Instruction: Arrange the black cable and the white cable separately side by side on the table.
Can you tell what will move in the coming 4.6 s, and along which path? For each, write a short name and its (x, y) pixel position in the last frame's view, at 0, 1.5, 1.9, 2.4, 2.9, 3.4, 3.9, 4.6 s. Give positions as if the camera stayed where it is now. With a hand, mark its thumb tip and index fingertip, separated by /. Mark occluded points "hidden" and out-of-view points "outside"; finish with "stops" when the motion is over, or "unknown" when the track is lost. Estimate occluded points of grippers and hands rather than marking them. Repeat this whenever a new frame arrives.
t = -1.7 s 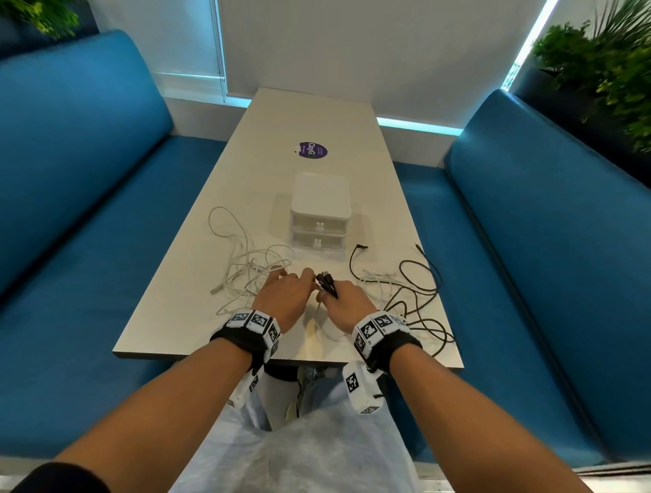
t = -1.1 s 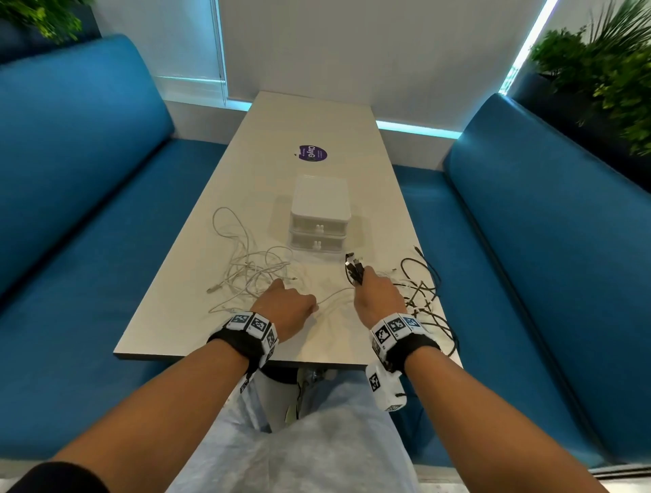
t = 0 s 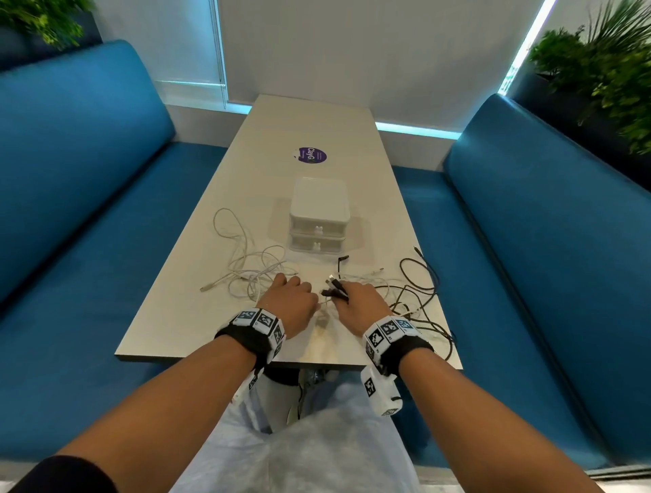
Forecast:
tangled white cables: (247, 266) (247, 267) (243, 264) (243, 264) (239, 264) (243, 267) (238, 267) (230, 264)
left hand: (314, 304)/(305, 305) (308, 305)/(307, 308) (311, 301)/(307, 304) (318, 293)/(306, 305) (316, 296)/(304, 306) (321, 300)/(310, 307) (313, 297)/(305, 306) (301, 297)/(292, 304)
right hand: (332, 297)/(334, 298) (332, 303)/(334, 307) (357, 293)/(356, 293) (330, 299)/(330, 305) (367, 289)/(364, 286) (338, 302)/(337, 302) (349, 292)/(348, 290) (385, 300)/(380, 298)

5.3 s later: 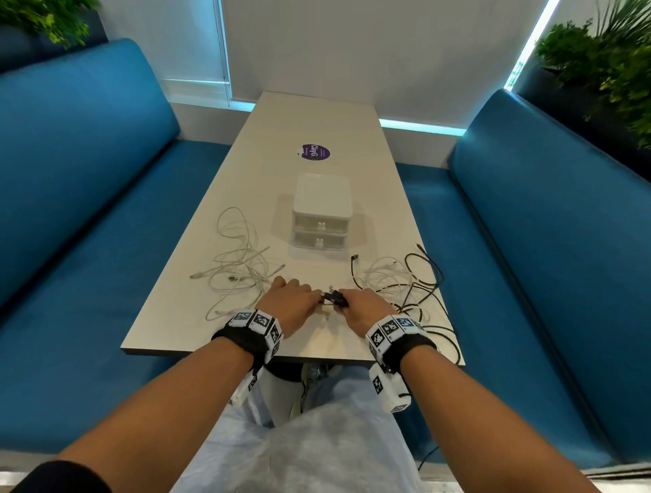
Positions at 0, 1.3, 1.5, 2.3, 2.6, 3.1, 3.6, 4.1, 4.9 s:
tangled white cables: (237, 267) (234, 264) (237, 265) (241, 269) (242, 269) (242, 270) (242, 269) (248, 273) (256, 272)
left hand: (314, 301)/(312, 300) (278, 290)/(281, 283) (284, 288)/(307, 269) (319, 289)/(317, 280) (328, 295)/(325, 287) (318, 298)/(322, 306) (313, 296)/(317, 304) (320, 303)/(323, 308) (314, 291)/(309, 299)
right hand: (338, 304)/(338, 305) (346, 284)/(337, 293) (345, 283)/(338, 291) (333, 282)/(331, 294) (338, 281)/(338, 283) (358, 278)/(360, 287) (358, 281)/(361, 290) (333, 287)/(335, 302) (324, 286)/(322, 288)

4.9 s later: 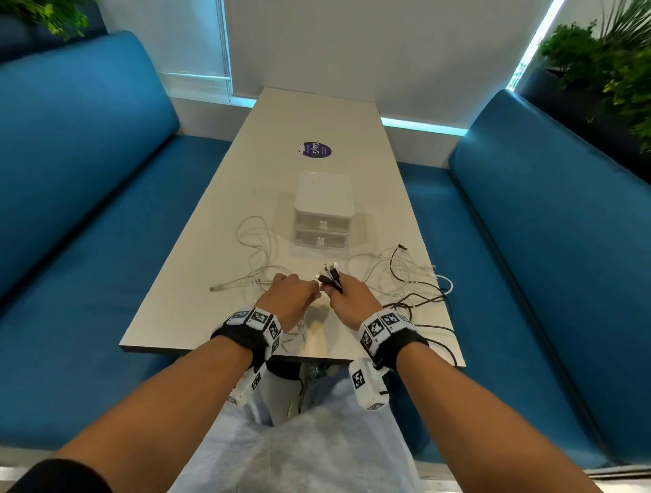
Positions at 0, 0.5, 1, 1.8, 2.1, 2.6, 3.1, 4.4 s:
bunch of black cables: (412, 299) (429, 297) (424, 296) (413, 302) (427, 298) (414, 301) (429, 292) (410, 301)
left hand: (315, 290)/(310, 298) (286, 281)/(290, 285) (293, 282)/(287, 293) (322, 287)/(320, 287) (299, 292)/(303, 294) (313, 289)/(315, 296) (307, 289)/(297, 299) (307, 299)/(311, 304)
right hand: (325, 285)/(323, 287) (368, 289)/(366, 291) (362, 286)/(364, 290) (334, 288)/(329, 291) (371, 287)/(372, 290) (333, 292)/(333, 295) (373, 287)/(375, 291) (329, 297)/(332, 300)

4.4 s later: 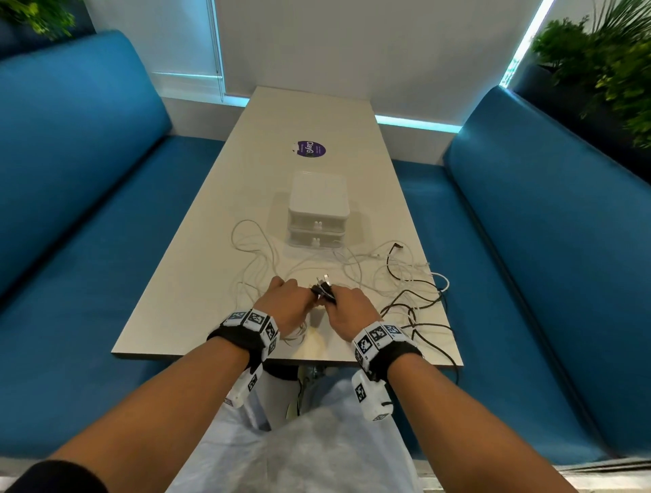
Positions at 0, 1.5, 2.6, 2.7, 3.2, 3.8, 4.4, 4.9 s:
bunch of black cables: (407, 301) (424, 293) (429, 300) (424, 300) (432, 296) (431, 307) (413, 308) (419, 308)
tangled white cables: (258, 271) (269, 274) (250, 268) (248, 266) (243, 267) (249, 281) (239, 270) (239, 265)
left hand: (302, 301)/(307, 306) (304, 298)/(310, 272) (308, 290)/(305, 292) (313, 289)/(310, 291) (303, 296)/(302, 289) (344, 307)/(358, 295) (292, 278)/(299, 279) (290, 286)/(293, 291)
right hand: (325, 299)/(328, 301) (356, 292)/(362, 295) (366, 279)/(372, 283) (351, 280)/(356, 284) (397, 300)/(395, 301) (366, 297)/(368, 306) (334, 293)/(328, 306) (345, 280)/(337, 292)

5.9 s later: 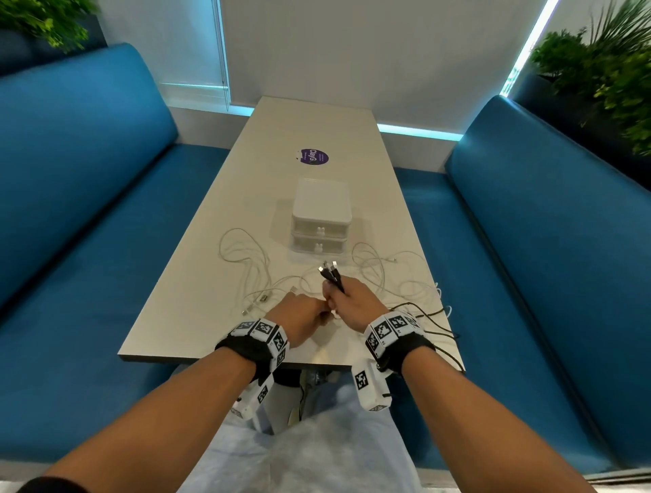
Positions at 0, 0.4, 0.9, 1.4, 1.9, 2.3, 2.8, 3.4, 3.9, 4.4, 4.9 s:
bunch of black cables: (414, 310) (420, 305) (417, 306) (412, 309) (424, 309) (417, 309) (429, 309) (412, 309) (432, 313) (411, 307) (430, 308)
tangled white cables: (256, 276) (255, 272) (256, 275) (254, 274) (251, 273) (251, 274) (230, 282) (227, 285) (225, 283) stops
left hand: (323, 313)/(320, 322) (307, 299)/(299, 307) (307, 308)/(297, 316) (318, 304)/(313, 311) (310, 299)/(309, 307) (313, 295)/(309, 303) (296, 288)/(299, 293) (311, 296)/(311, 304) (305, 289)/(305, 295) (322, 283)/(327, 287) (318, 284)/(320, 290)
right hand: (326, 282)/(328, 301) (352, 298)/(356, 299) (352, 286)/(357, 284) (324, 305)/(331, 315) (351, 294)/(355, 300) (335, 302)/(337, 310) (360, 282)/(365, 290) (324, 296)/(328, 298) (380, 286)/(383, 290) (335, 286)/(334, 289) (372, 287)/(373, 290)

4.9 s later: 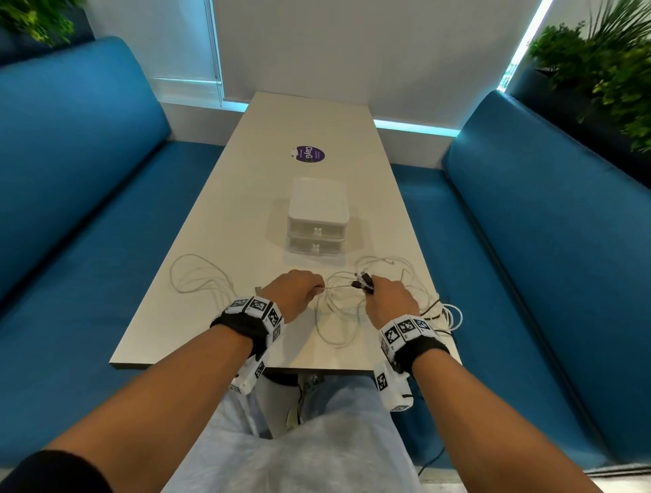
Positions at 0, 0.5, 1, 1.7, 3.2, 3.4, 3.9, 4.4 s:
bunch of black cables: (429, 310) (415, 312) (447, 321) (419, 322) (421, 321) (420, 321) (423, 320) (428, 321)
tangled white cables: (216, 285) (213, 284) (237, 300) (244, 306) (286, 300) (286, 284) (295, 283) (302, 285)
left hand: (315, 287)/(317, 293) (312, 297)/(315, 299) (257, 282)/(268, 283) (237, 305)/(240, 306) (308, 269)/(296, 279) (330, 296)/(322, 293) (316, 305)/(313, 318) (308, 310)/(305, 316)
right hand: (370, 289)/(371, 292) (333, 310)/(336, 310) (414, 303)/(412, 306) (344, 301)/(348, 305) (338, 280)/(331, 292) (333, 275)/(331, 293) (345, 289)/(346, 296) (338, 279)/(333, 289)

